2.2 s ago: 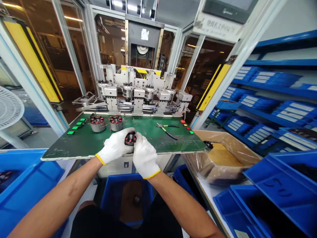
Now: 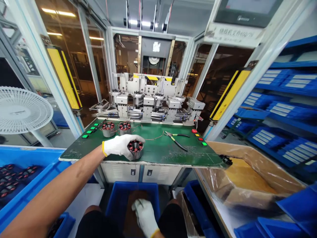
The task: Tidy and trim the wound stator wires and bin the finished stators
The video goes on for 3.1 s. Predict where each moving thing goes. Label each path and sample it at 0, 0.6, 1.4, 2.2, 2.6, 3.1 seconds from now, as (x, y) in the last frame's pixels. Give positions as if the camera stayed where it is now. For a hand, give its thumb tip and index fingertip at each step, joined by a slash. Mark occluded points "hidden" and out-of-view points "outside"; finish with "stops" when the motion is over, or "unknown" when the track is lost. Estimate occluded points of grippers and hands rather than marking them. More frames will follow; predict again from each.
left hand: (133, 157)/(143, 141) (138, 154)/(143, 144) (134, 157)/(143, 144) (139, 142)/(140, 142) (138, 153)/(141, 142) (141, 151)/(144, 145)

